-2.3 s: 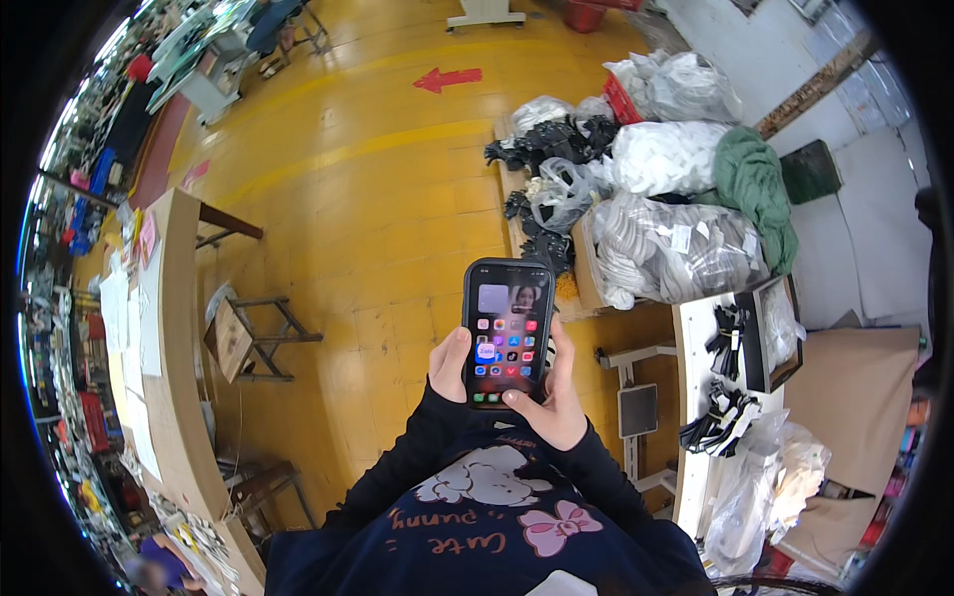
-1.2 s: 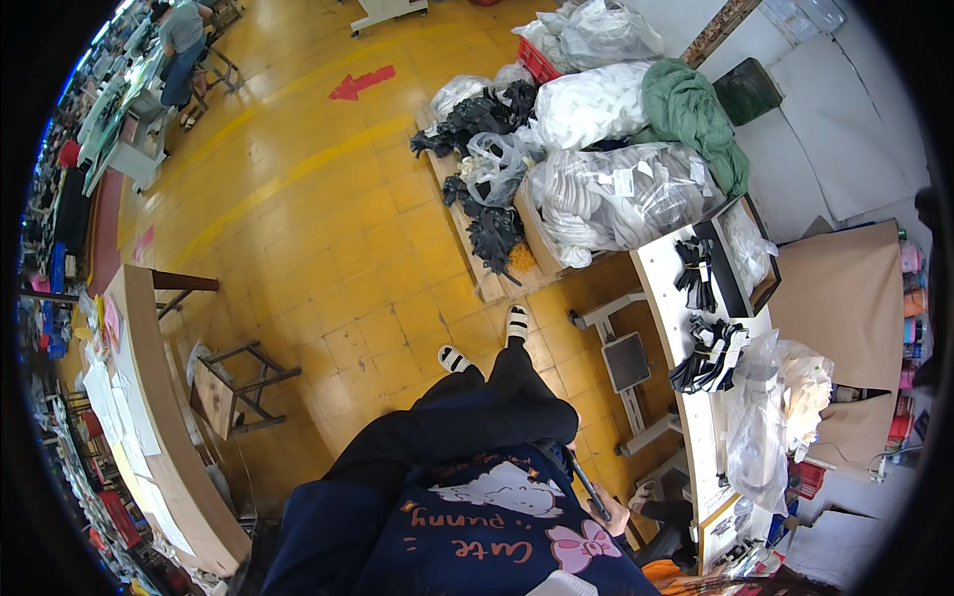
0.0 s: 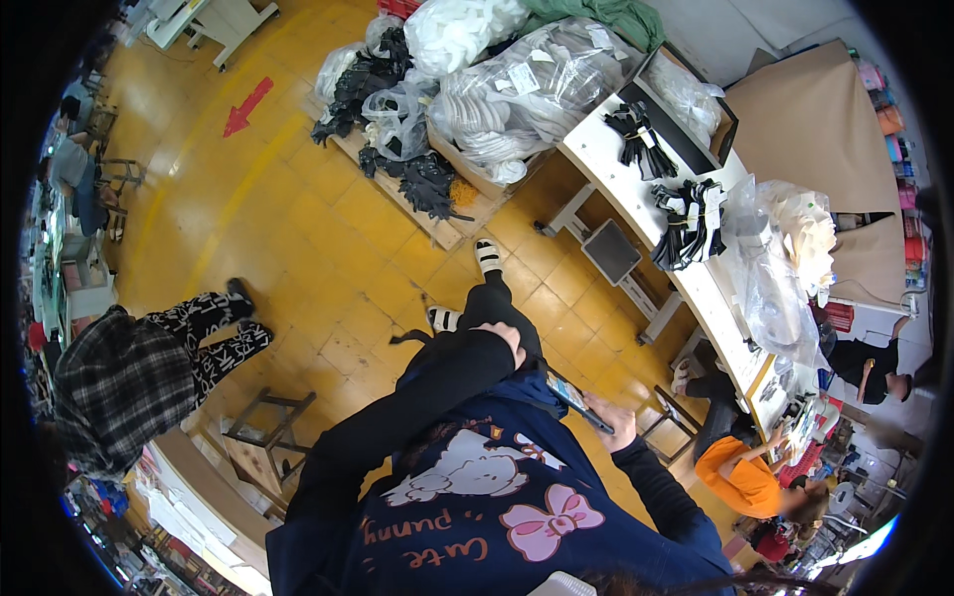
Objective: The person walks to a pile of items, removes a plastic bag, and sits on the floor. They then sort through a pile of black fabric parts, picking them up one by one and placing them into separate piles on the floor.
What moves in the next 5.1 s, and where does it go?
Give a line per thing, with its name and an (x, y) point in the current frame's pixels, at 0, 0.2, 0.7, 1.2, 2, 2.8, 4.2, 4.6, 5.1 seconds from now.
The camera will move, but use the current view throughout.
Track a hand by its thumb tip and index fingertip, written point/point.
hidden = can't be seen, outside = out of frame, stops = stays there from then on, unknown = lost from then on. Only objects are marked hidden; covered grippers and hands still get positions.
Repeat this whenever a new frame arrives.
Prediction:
black smartphone: (574, 399) (562, 379) (560, 355) hidden hidden hidden hidden hidden hidden
translucent plastic bag of dark parts: (396, 122) (396, 122) (396, 122) (396, 122) (396, 122) (404, 119) (262, 118) (255, 159) (291, 175)
left hand: (519, 351)/(503, 345) (535, 339)/(526, 337) (543, 343)/(537, 339) (510, 343)/(498, 344) (391, 310)/(389, 311) (372, 301)/(375, 302) (285, 206)/(272, 211) (245, 220)/(247, 221) (287, 223)/(289, 220)
right hand: (589, 418)/(586, 402) (582, 398)/(572, 378) (568, 374)/(556, 347) (548, 350)/(539, 354) (472, 225)/(474, 219) (412, 129)/(416, 128) (280, 63)/(287, 66) (239, 98)/(251, 100) (338, 164)/(342, 153)

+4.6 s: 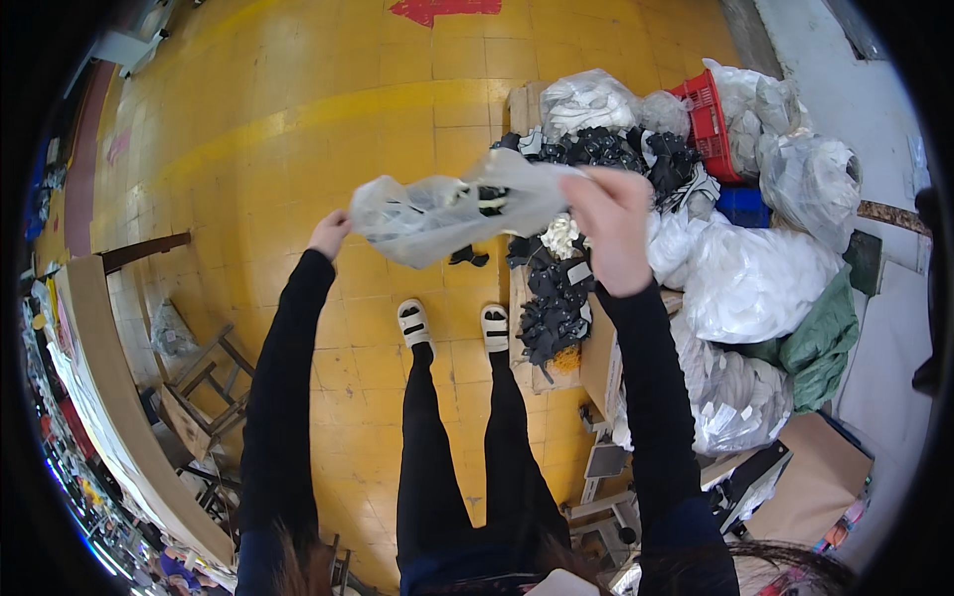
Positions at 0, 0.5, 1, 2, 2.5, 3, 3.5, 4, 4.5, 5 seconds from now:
translucent plastic bag of dark parts: (447, 213) (448, 196) stops
small tied bundle of black strips: hidden (523, 234) (536, 230) (458, 268) stops
left hand: (349, 222)/(350, 220) (397, 256)/(402, 252) (415, 239)/(418, 238) (453, 276)/(456, 272) (467, 305)/(469, 293) (469, 304)/(470, 293) (533, 311)/(533, 298) (557, 331)/(540, 297) (556, 320)/(540, 292) (562, 325)/(561, 307)
right hand: (564, 178)/(576, 215) (513, 249)/(524, 233) (535, 241)/(550, 228) (469, 283)/(475, 266) (566, 436)/(572, 439) (522, 461)/(524, 474) (557, 346)/(584, 345) (574, 334)/(588, 332) (580, 329)/(579, 321) (581, 332)/(578, 324)

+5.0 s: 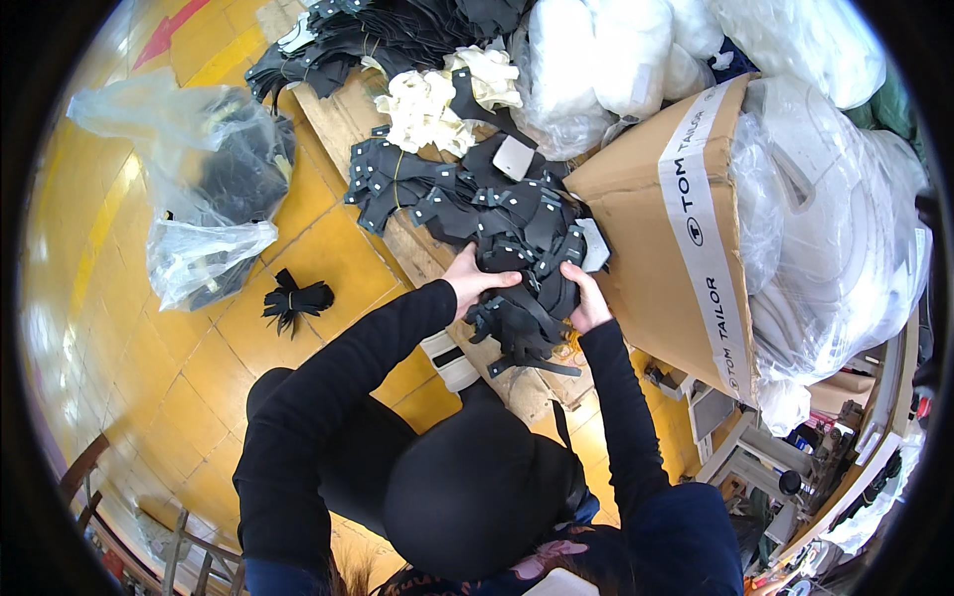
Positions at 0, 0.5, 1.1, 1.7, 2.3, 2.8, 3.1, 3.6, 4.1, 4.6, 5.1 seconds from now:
large pile of black fabric parts: (522, 265) (551, 269) (263, 417) (278, 458) stops
curved black and white fabric part: hidden hidden hidden hidden (507, 328) (317, 374) (274, 385) stops
flat white cards: hidden hidden (461, 292) (461, 292) (461, 292) (461, 292) (453, 310) (563, 288) (553, 304) (537, 327) (537, 327)
small bunch of black fabric parts: hidden hidden (521, 202) (521, 202) (521, 202) (521, 202) (521, 202) (521, 202) (512, 177) (546, 201) (531, 218)
small pale gray tag: (513, 158) (513, 158) (513, 158) (513, 158) (513, 158) (513, 158) (513, 158) (513, 158) (511, 164) (552, 167) hidden
left hand: (520, 278)/(501, 247) (545, 326)/(511, 269) (267, 442)/(267, 416) (314, 465)/(324, 458) (279, 360)/(277, 340) (296, 392)/(300, 385) (289, 407)/(287, 397) (297, 383)/(298, 372) (311, 390)/(312, 380) (324, 406)/(324, 395) (319, 388)/(320, 378)
right hand: (563, 266)/(550, 258) (614, 307)/(597, 284) (253, 415)/(253, 402) (360, 370)/(345, 356) (511, 352)/(511, 343) (366, 338)/(362, 335) (481, 299)/(447, 283) (575, 293)/(584, 275) (510, 205)/(532, 165) (570, 202)/(596, 141) (568, 204)/(570, 148)

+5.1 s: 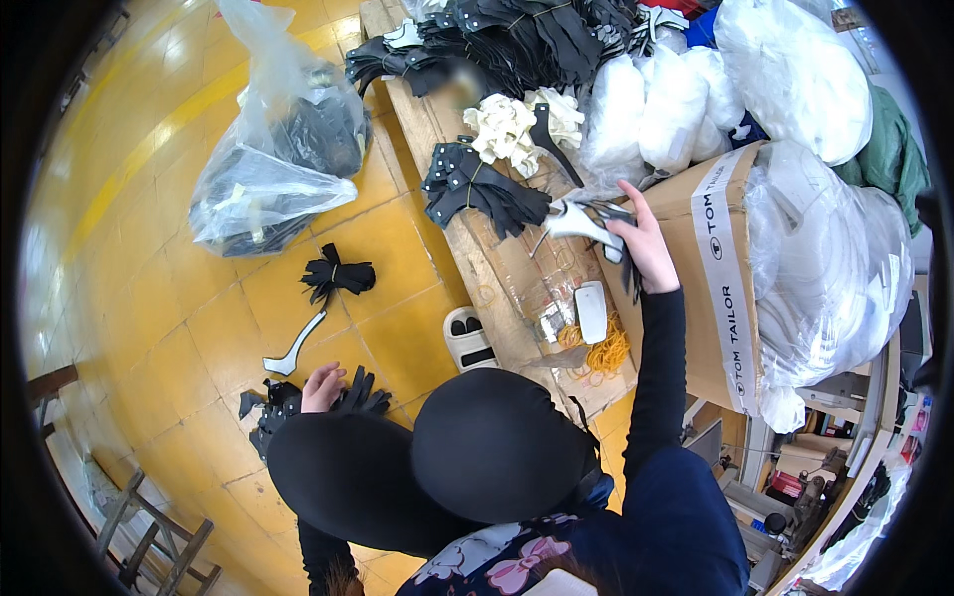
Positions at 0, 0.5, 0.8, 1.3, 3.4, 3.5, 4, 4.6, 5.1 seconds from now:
curved black and white fabric part: (547, 137) (547, 137) (547, 137) (544, 124) (354, 323) (348, 336) (274, 440) (291, 441) (287, 454)
small bunch of black fabric parts: (592, 226) (472, 177) (464, 176) (457, 205) stops
left hand: (333, 372)/(335, 364) (331, 385)/(334, 376) (331, 386)/(335, 378) (333, 376)/(336, 368) (344, 320)/(344, 289) (339, 320)/(339, 292) (260, 429)/(246, 413) (284, 432)/(274, 434) (257, 528)/(249, 530)
right hand: (614, 227)/(619, 184) (475, 134)/(490, 134) (486, 156)/(491, 152) (504, 165)/(515, 148) (387, 353)/(369, 323) (384, 373)/(363, 344) (535, 183)/(524, 171) (347, 366)/(323, 359) (85, 385)/(62, 393)

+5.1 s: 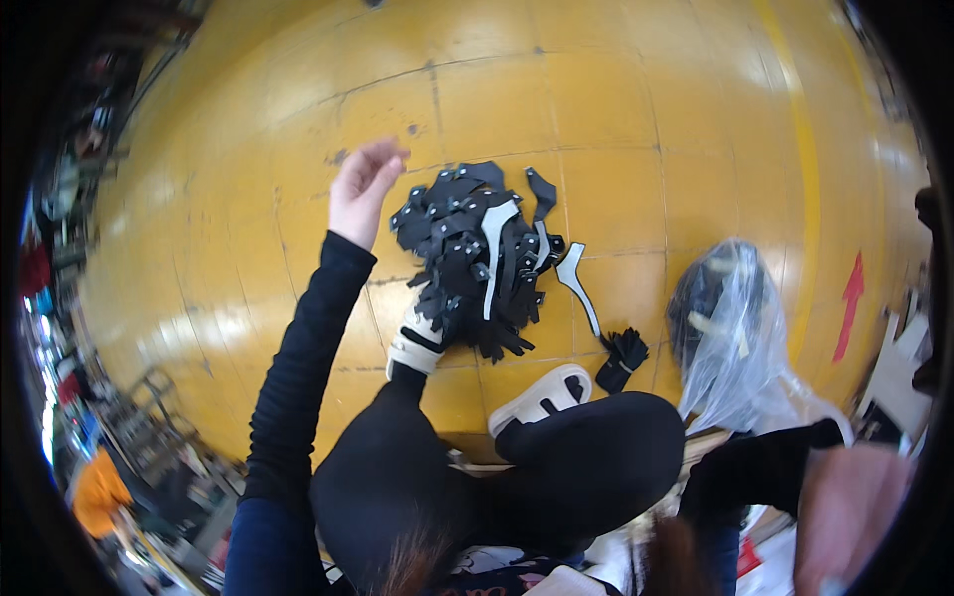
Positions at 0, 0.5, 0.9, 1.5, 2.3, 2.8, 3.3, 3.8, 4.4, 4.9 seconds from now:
curved black and white fabric part: (575, 283) (575, 283) (575, 283) (575, 283) (575, 283) (575, 283) (575, 283) (575, 283) (585, 266) (581, 275)
curved black and white fabric part: (493, 246) (493, 246) (493, 246) (493, 246) (500, 251) (515, 246) (552, 246) (548, 253) stops

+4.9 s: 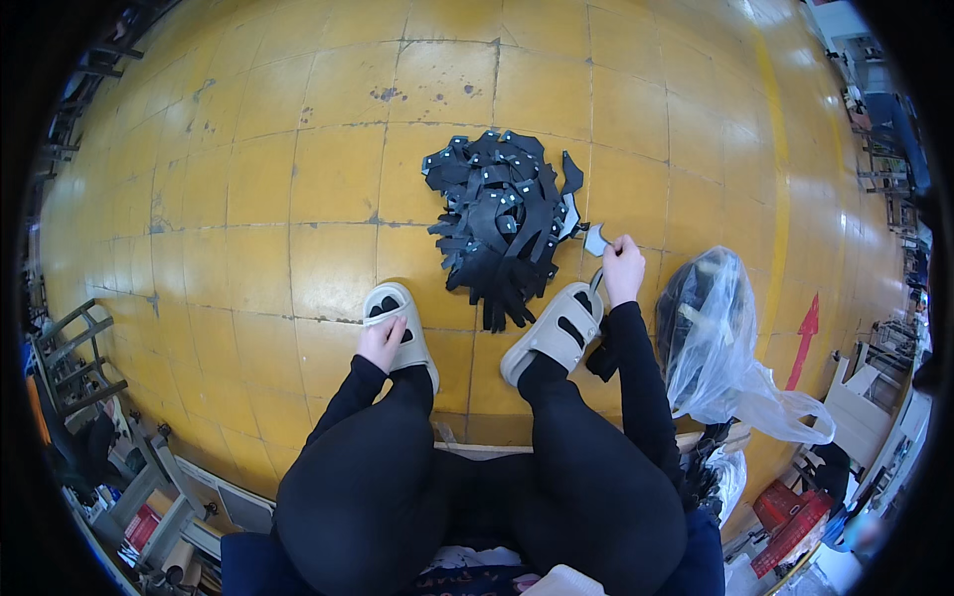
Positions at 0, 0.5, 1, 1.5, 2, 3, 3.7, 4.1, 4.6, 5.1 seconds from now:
large pile of black fabric parts: (495, 223) (495, 223) (476, 215) (422, 294) (426, 283) stops
left hand: (405, 321)/(399, 334) (405, 304)/(404, 322) (458, 206)/(441, 210) (395, 286)/(394, 295) (353, 311)/(357, 303) (404, 313)/(397, 312) (402, 315)/(403, 310) (408, 314)/(399, 307) (397, 309)/(392, 303) (401, 319)/(391, 295)
right hand: (611, 246)/(615, 251) (549, 263)/(557, 242) (524, 183)/(542, 169) (439, 265)/(457, 235) (521, 234)/(520, 222) (466, 305)/(464, 286) (468, 305)/(464, 288) (471, 307)/(465, 294) (449, 283)/(440, 271) (418, 318)/(405, 298)

